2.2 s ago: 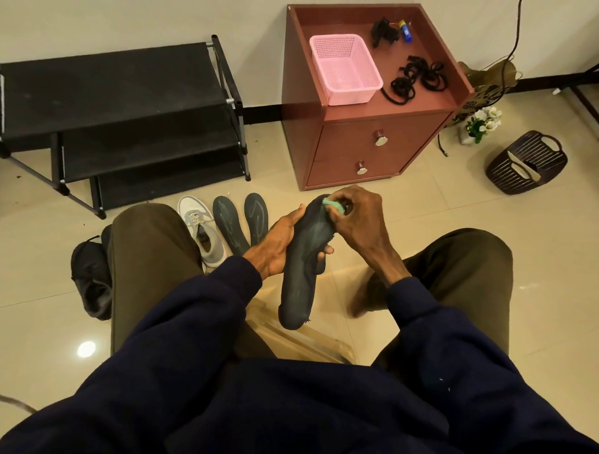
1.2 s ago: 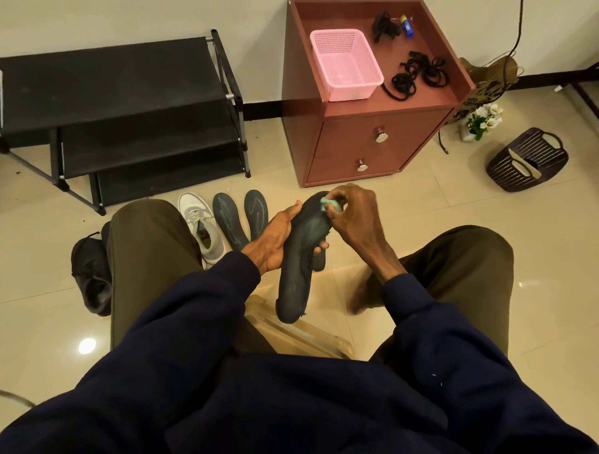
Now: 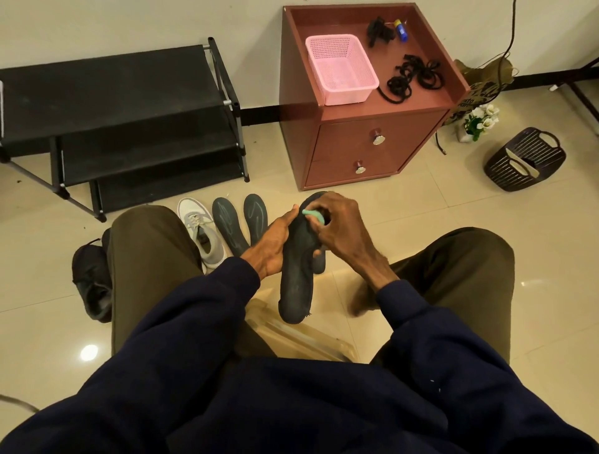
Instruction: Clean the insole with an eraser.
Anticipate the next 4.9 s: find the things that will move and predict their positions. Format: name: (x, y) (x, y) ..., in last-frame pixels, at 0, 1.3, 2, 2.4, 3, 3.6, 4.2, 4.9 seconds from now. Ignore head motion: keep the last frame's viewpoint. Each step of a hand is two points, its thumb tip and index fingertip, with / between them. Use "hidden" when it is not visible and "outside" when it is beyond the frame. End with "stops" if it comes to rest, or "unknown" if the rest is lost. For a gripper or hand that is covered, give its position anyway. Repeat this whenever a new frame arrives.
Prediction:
small green eraser: (314, 215) (309, 220) (322, 218) (318, 211) (331, 213) (297, 240) (319, 214) (298, 227)
worn black insole with torn toe: (299, 258) (299, 257) (300, 255) (299, 257) (302, 241) (297, 227) (284, 209) (292, 218)
left hand: (300, 207)/(322, 221) (297, 204)/(316, 219) (299, 205)/(320, 219) (302, 206)/(323, 220) (302, 205)/(322, 223) (289, 202)/(310, 218) (265, 189)/(285, 197) (287, 195)/(309, 212)
right hand: (316, 214)/(314, 206) (302, 222)/(300, 214) (322, 220)/(321, 214) (319, 209)/(320, 204) (323, 219)/(322, 215) (294, 244)/(289, 240) (314, 216)/(316, 211) (291, 230)/(291, 220)

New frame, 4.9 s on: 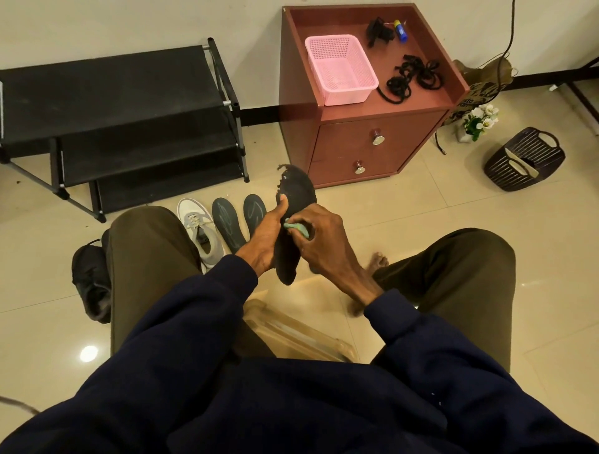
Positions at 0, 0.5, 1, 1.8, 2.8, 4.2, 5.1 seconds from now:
small green eraser: (298, 227) (285, 249) (310, 225) (316, 220) (336, 197) (326, 226) hidden
worn black insole with torn toe: (292, 218) (292, 213) (287, 219) (302, 236) (316, 258) (310, 223) (288, 234)
worn black insole with torn toe: (320, 260) (320, 260) (320, 260) (320, 260) hidden hidden (312, 227)
left hand: (287, 195)/(309, 212) (277, 191)/(299, 206) (278, 191)/(297, 202) (301, 208)/(318, 214) (318, 251)/(329, 219) (307, 222)/(305, 212) (283, 246)/(286, 237)
right hand: (292, 231)/(291, 220) (283, 247)/(281, 239) (305, 229)/(307, 221) (310, 222)/(309, 214) (336, 199)/(331, 191) (324, 225)/(321, 219) (318, 240)/(320, 244)

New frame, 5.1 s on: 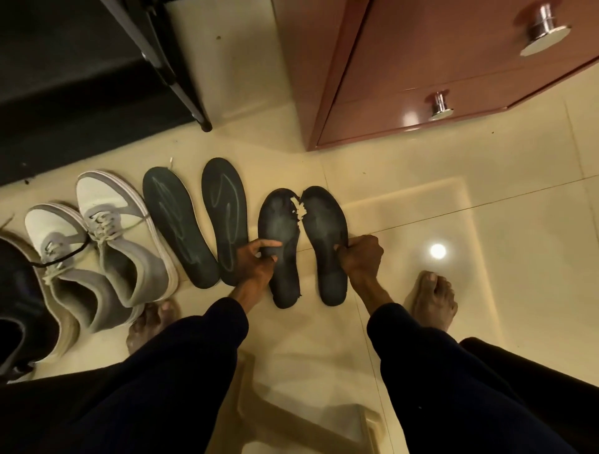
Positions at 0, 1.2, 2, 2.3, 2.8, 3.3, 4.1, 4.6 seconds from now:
small green eraser: hidden hidden hidden hidden outside outside (247, 221) (268, 226)
worn black insole with torn toe: (282, 247) hidden outside outside outside stops
worn black insole with torn toe: (327, 245) outside outside outside stops
dark insole with pale squiggle marks: (226, 219) (226, 219) (226, 219) (226, 219) (226, 219) (226, 219) (226, 219) (228, 203)

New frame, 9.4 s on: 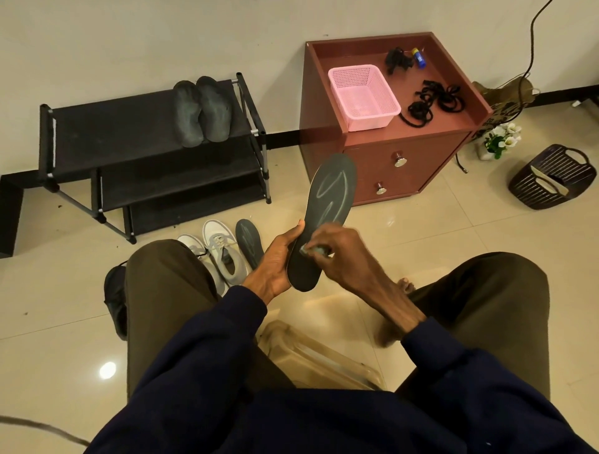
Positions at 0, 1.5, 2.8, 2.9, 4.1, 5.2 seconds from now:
small green eraser: (314, 250) (297, 265) (326, 240) (354, 219) (300, 276) (330, 244)
dark insole with pale squiggle marks: (321, 220) (300, 210) (326, 228) (332, 238) (312, 223) (309, 216)
left hand: (307, 226)/(323, 233) (283, 213)/(306, 221) (316, 231)/(331, 240) (318, 233)/(336, 243) (296, 226)/(320, 236) (294, 223)/(314, 227)
right hand: (316, 247)/(312, 239) (297, 275)/(290, 266) (329, 238)/(324, 229) (350, 223)/(347, 213) (297, 282)/(289, 275) (323, 255)/(317, 250)

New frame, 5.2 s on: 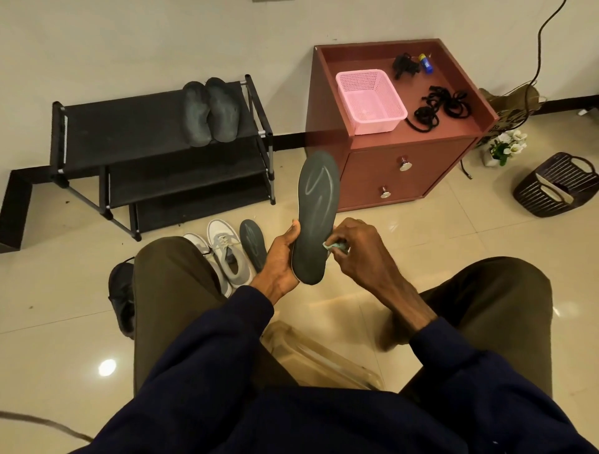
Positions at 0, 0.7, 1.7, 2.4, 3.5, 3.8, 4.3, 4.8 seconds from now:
small green eraser: (335, 245) (335, 250) (324, 249) (341, 237) (341, 247) (351, 239) (344, 241) (352, 231)
dark insole with pale squiggle marks: (314, 217) (314, 217) (327, 229) (330, 239) (327, 233) (329, 234) (325, 250) (329, 255)
left hand: (300, 223)/(319, 228) (300, 224)/(317, 226) (317, 234)/(330, 244) (322, 240)/(336, 247) (314, 234)/(331, 242) (315, 235)/(334, 243) (313, 230)/(336, 246) (318, 237)/(336, 245)
right hand: (328, 256)/(322, 251) (333, 256)/(328, 250) (318, 254)/(314, 244) (341, 241)/(337, 232) (334, 251)/(330, 244) (345, 243)/(342, 236) (342, 245)/(337, 239) (349, 235)/(347, 226)

